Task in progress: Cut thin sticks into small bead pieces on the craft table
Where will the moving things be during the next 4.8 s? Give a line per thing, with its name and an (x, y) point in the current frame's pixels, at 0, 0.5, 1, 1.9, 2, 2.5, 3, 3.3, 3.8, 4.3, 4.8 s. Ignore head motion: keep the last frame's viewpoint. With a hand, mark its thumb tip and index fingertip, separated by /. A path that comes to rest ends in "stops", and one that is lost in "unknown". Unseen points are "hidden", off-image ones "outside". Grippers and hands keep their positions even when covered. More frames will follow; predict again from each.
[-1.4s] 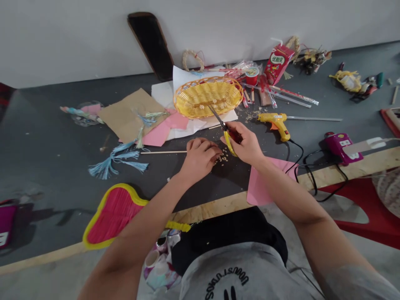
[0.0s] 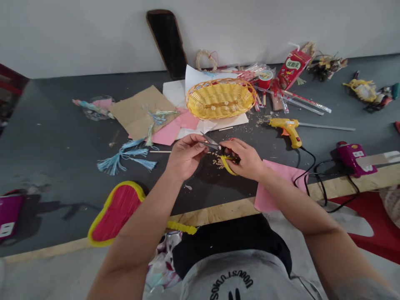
scissors with yellow and red handles: (222, 149) (221, 149) (222, 150) (234, 133) (235, 132) (240, 129) (237, 130) (236, 132) (229, 145) (223, 147) (224, 146)
left hand: (208, 144)/(202, 141) (209, 147)/(201, 140) (211, 147)/(198, 141) (214, 157)/(225, 155) (218, 159)/(224, 158) (218, 155)/(225, 156) (220, 152)/(223, 155) (222, 154)/(222, 158) (215, 139)/(211, 141) (212, 139)/(208, 140) (210, 138)/(207, 140)
right hand: (222, 159)/(218, 147) (226, 159)/(217, 147) (230, 158)/(217, 148) (232, 144)/(233, 133) (233, 143)/(233, 132) (235, 139)/(237, 129) (234, 141)/(235, 130) (233, 143)/(234, 130) (227, 154)/(225, 140) (228, 157)/(220, 145) (230, 154)/(220, 143)

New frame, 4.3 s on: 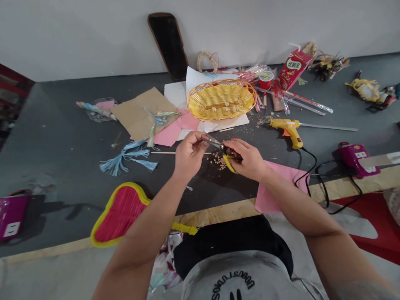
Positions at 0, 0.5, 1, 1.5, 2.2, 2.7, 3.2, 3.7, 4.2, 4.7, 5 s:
scissors with yellow and red handles: (223, 148) (224, 147) (223, 148) (223, 148) (232, 140) (240, 130) stops
left hand: (212, 140)/(208, 141) (210, 139)/(208, 141) (210, 139)/(207, 141) (212, 140)/(209, 143) (212, 140)/(209, 143) (213, 155)/(220, 158) (220, 158)/(224, 159) (214, 154)/(220, 156) (216, 156)/(219, 159) (216, 158)/(225, 159) (224, 161)/(227, 164)
right hand: (228, 158)/(221, 146) (230, 155)/(221, 144) (232, 156)/(221, 145) (230, 158)/(221, 145) (230, 150)/(228, 138) (235, 140)/(238, 129) stops

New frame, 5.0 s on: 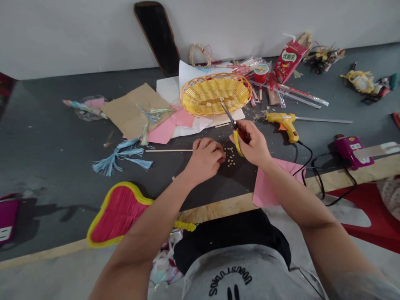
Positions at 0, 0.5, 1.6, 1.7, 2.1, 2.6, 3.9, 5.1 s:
scissors with yellow and red handles: (234, 125) (237, 123) (235, 125) (235, 125) (234, 126) (233, 127) (220, 143) (218, 144)
long thin wooden stick: (176, 150) (176, 150) (170, 150) (171, 150) (161, 150) (173, 148) (161, 148) (161, 148)
left hand: (220, 157)/(223, 160) (225, 157)/(228, 156) (207, 151)/(209, 154) (208, 152)/(211, 155) (198, 151)/(201, 154) (209, 151)/(212, 153) (197, 135)/(193, 135) (205, 142)/(197, 136)
right hand: (229, 136)/(232, 126) (231, 134)/(235, 123) (228, 136)/(233, 126) (229, 136)/(232, 126) (228, 137)/(232, 127) (226, 139)/(231, 128) (221, 154)/(218, 141) (224, 155)/(214, 142)

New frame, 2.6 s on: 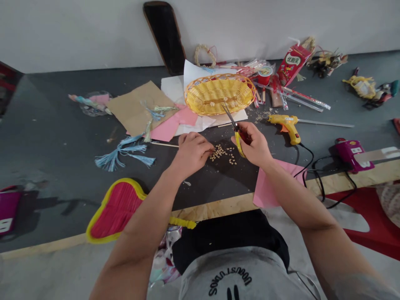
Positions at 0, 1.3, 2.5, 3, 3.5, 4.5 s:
scissors with yellow and red handles: (236, 127) (223, 142) (220, 144) (222, 142) (220, 144) (220, 145)
long thin wooden stick: (176, 146) (166, 145) stops
small wooden stick piece: hidden (198, 133) (203, 138) (205, 138) (202, 139) (201, 139)
left hand: (211, 150)/(214, 153) (201, 133)/(197, 133) (208, 141)/(200, 135) (209, 138)/(199, 135) (209, 141)/(199, 136) (209, 143)/(197, 136)
right hand: (229, 139)/(234, 128) (223, 153)/(221, 140) (226, 155)/(217, 141) (229, 151)/(220, 140) (226, 154)/(218, 142) (225, 155)/(217, 144)

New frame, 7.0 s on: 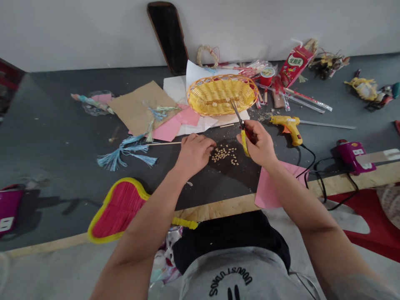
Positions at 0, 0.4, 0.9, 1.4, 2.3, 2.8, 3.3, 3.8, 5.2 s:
scissors with yellow and red handles: (242, 125) (240, 127) (237, 129) (221, 144) (222, 143) (222, 144) (220, 144) (219, 144) (230, 134)
left hand: (210, 148)/(216, 149) (219, 148)/(226, 149) (219, 146)/(219, 147) (211, 136)/(204, 138) (214, 134)/(208, 141) (210, 131)/(207, 142) stops
right hand: (236, 136)/(239, 125) (234, 138)/(237, 126) (232, 140)/(234, 128) (224, 155)/(219, 141) (228, 154)/(220, 140) (228, 153)/(220, 140) (227, 153)/(219, 141) (225, 154)/(219, 141) (233, 144)/(228, 131)

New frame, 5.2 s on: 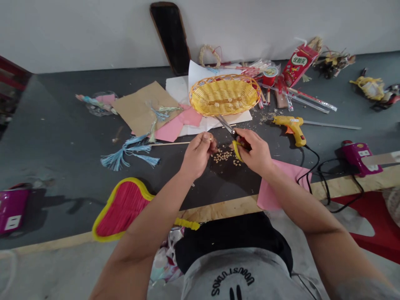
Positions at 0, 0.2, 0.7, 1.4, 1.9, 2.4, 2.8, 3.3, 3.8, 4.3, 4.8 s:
scissors with yellow and red handles: (233, 134) (241, 129) (238, 130) (240, 129) (238, 129) (232, 138) (227, 142) (227, 143) (226, 143) (230, 137) (226, 144)
left hand: (212, 131)/(211, 144) (214, 141)/(212, 148) (210, 149)/(221, 146) (227, 146)/(228, 147) (227, 146)/(228, 147) (218, 133)/(212, 135) (217, 134)/(212, 134) (217, 136)/(212, 134) (217, 140)/(203, 130) stops
right hand: (236, 145)/(231, 132) (238, 140)/(238, 127) (236, 140)/(236, 129) (238, 138)/(237, 127) (237, 139)/(237, 128) (231, 147)/(230, 135) (228, 154)/(225, 141) (232, 153)/(224, 141) (232, 153)/(223, 141) (232, 149)/(228, 137) (231, 154)/(223, 143)

